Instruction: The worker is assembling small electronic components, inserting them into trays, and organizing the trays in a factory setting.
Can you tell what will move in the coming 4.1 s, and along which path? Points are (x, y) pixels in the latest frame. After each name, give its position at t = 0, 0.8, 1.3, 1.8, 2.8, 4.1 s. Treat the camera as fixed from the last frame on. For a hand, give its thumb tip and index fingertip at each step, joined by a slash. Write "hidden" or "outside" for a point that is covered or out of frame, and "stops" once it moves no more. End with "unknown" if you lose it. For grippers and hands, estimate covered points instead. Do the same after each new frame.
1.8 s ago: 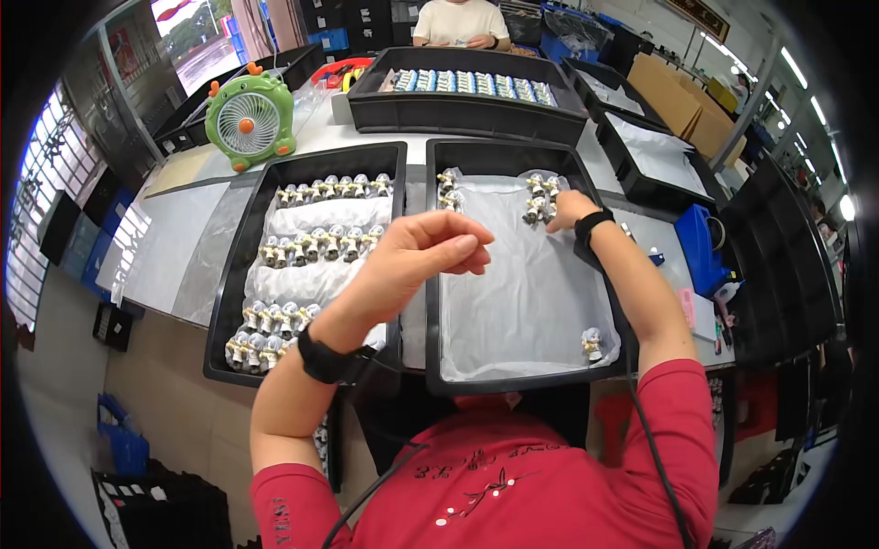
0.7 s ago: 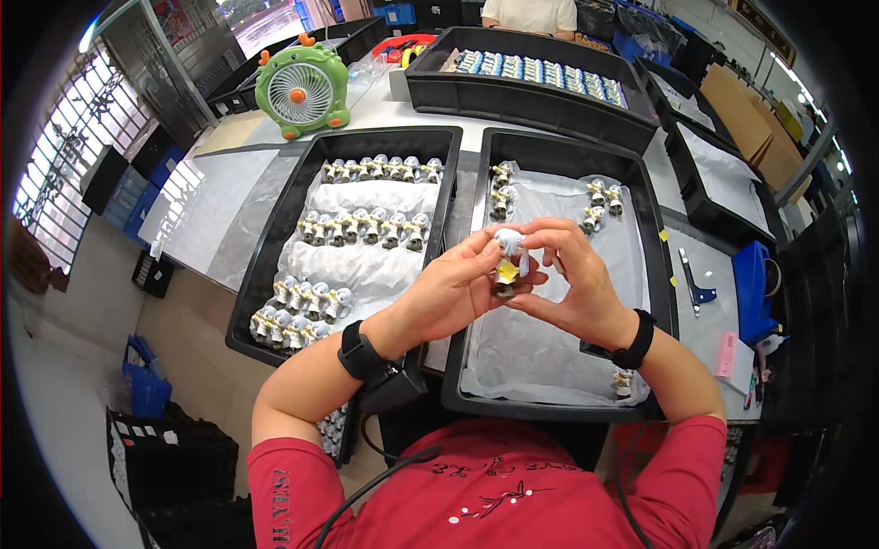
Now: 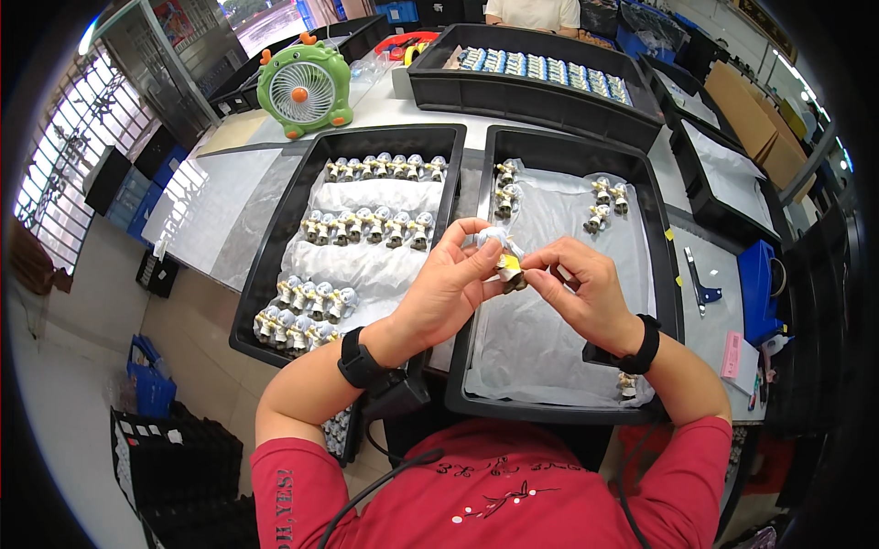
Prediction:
left hand: (491, 240)/(495, 224) (510, 276)/(500, 235) (494, 280)/(494, 233) (474, 290)/(494, 246) (480, 276)/(501, 244) (458, 254)/(482, 248)
right hand: (533, 278)/(532, 267) (543, 274)/(541, 265) (542, 286)/(535, 280) (542, 302)/(529, 296) (523, 308)/(543, 300) (515, 310)/(495, 303)

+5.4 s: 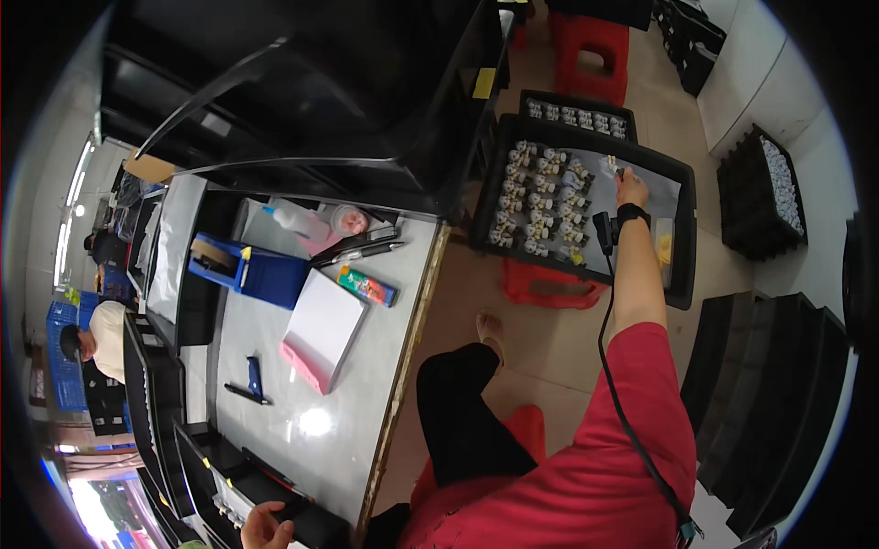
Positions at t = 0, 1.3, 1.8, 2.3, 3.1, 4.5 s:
left hand: (293, 522)/(282, 503) (274, 509)/(271, 499) (276, 509)/(274, 497) (296, 541)/(277, 519) outside outside
right hand: (625, 165)/(619, 172) (583, 171)/(597, 177) (609, 175)/(609, 174) (627, 191)/(626, 192) (581, 229)/(580, 217) (579, 211)/(578, 199)

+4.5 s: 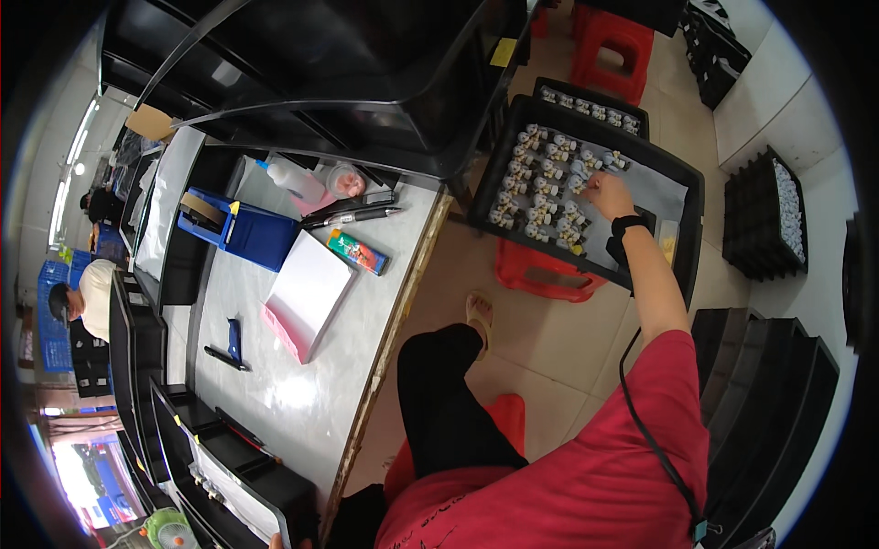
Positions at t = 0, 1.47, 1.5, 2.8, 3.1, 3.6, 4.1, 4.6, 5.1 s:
white and gold figurine with pale blue hair: (615, 161) (615, 161) (615, 161) (599, 159) (586, 154) hidden hidden hidden hidden
white and gold figurine with pale blue hair: hidden hidden hidden hidden hidden (201, 436) (201, 436) (206, 470) (229, 548)
left hand: (313, 541)/(295, 532) (309, 542)/(297, 532) (308, 542)/(297, 531) (307, 539)/(294, 529) (319, 548)/(295, 538) outside outside outside/(225, 540) outside/(213, 537)
right hand: (587, 206)/(588, 193) (592, 176)/(600, 190) (590, 177)/(598, 191) (607, 168)/(613, 160) (611, 162)/(612, 156) (552, 53)/(529, 32) (169, 465)/(163, 448) (220, 486)/(200, 461) outside/(213, 545)

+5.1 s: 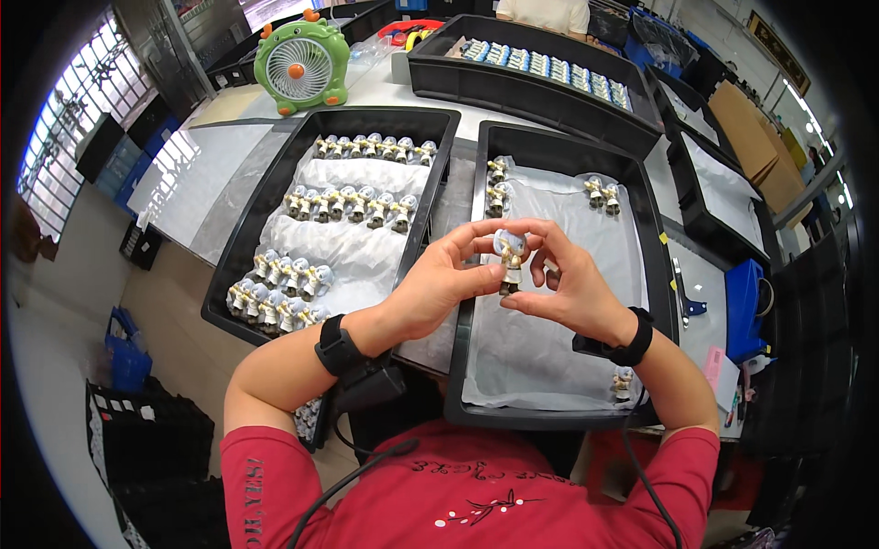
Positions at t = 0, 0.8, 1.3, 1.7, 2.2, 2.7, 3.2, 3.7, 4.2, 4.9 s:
white and gold figurine with pale blue hair: (510, 261) (500, 259) (494, 251) (493, 252) (498, 254) (496, 258) (506, 247) stops
small flat metal blade: (554, 274) (548, 274) (551, 270) (563, 265) (565, 270) (570, 263) (575, 255) (560, 266) (555, 269) (552, 273)
left hand: (504, 267)/(512, 225) (498, 261)/(493, 224) (495, 262)/(490, 218) (488, 250)/(493, 222) (486, 247)/(497, 220) (486, 270)/(504, 217) (486, 240)/(497, 222) (483, 238)/(498, 216) (479, 234)/(498, 220) (478, 235)/(499, 224)
right hand: (510, 302)/(513, 229) (507, 300)/(512, 254) (511, 285)/(507, 259) (515, 281)/(520, 263) (516, 286)/(525, 267) (515, 292)/(524, 281) (536, 253)/(536, 254) (525, 269)/(525, 266) (526, 267)/(512, 265) (524, 268)/(507, 267)

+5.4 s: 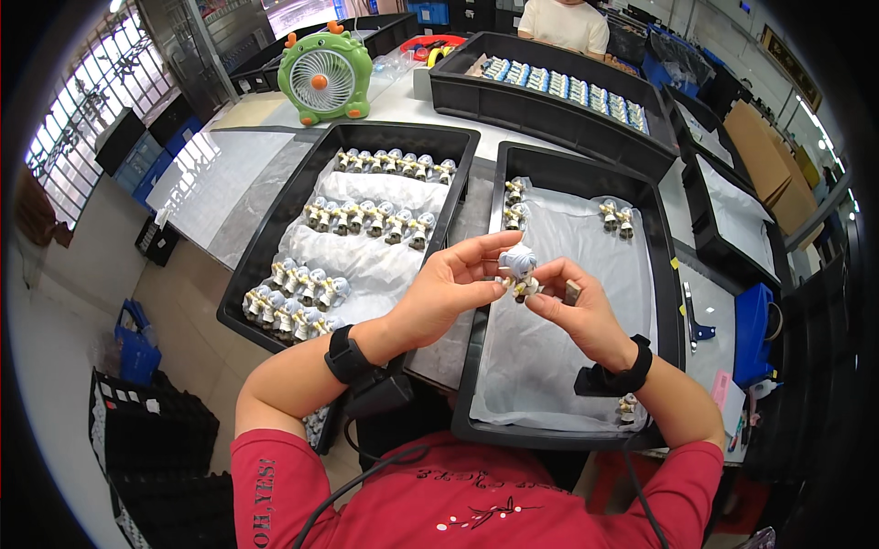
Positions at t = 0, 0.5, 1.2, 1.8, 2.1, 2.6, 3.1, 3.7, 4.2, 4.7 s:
white and gold figurine with pale blue hair: (519, 272) (521, 275) (518, 283) (513, 284) (514, 285) (458, 221) (356, 281) (359, 291) (353, 296) (353, 296)
left hand: (507, 286)/(518, 236) (520, 293)/(525, 238) (508, 271)/(529, 244) (496, 253)/(527, 236) unknown
right hand: (533, 299)/(529, 283) (539, 294)/(556, 289) (522, 325)/(531, 320) (521, 321)/(532, 310) (525, 321)/(534, 302) (544, 298)/(549, 285) (542, 293)/(547, 289) (546, 290)/(550, 286) stops

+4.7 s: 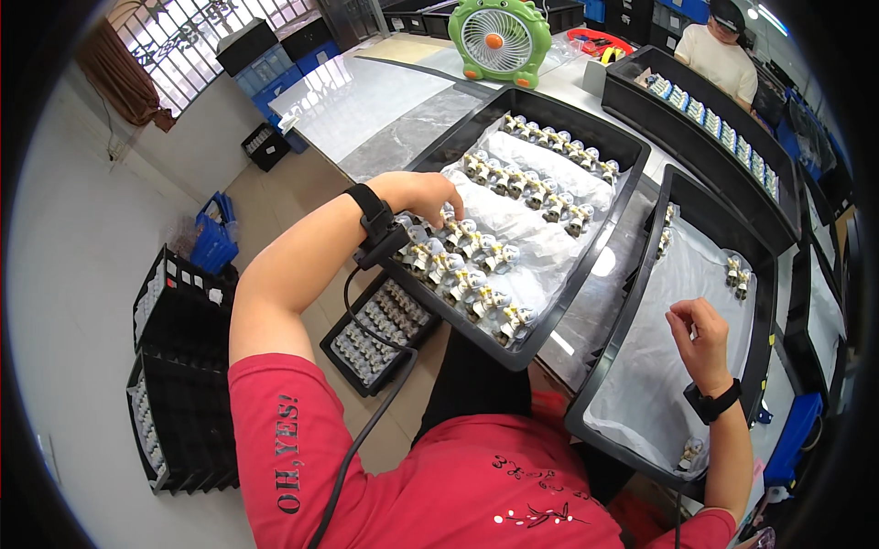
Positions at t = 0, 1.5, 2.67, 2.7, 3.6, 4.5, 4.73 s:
white and gold figurine with pale blue hair: (733, 270) (696, 269) (668, 302) (667, 302) (666, 302) (672, 301) (673, 300)
small flat metal blade: hidden (722, 282) (698, 323) (698, 322) (695, 324) (703, 323) (707, 326)
left hand: (439, 226)/(462, 217) (671, 279)/(674, 255) (667, 279)/(670, 275) (667, 279)/(670, 275) (673, 291)/(670, 278) (670, 281)/(673, 274) (665, 281)/(673, 277)
right hand: (676, 315)/(681, 314) (696, 281)/(704, 244) (655, 342)/(679, 268) (654, 342)/(679, 268) (653, 343)/(676, 270) (659, 331)/(696, 279) (660, 331)/(700, 276)

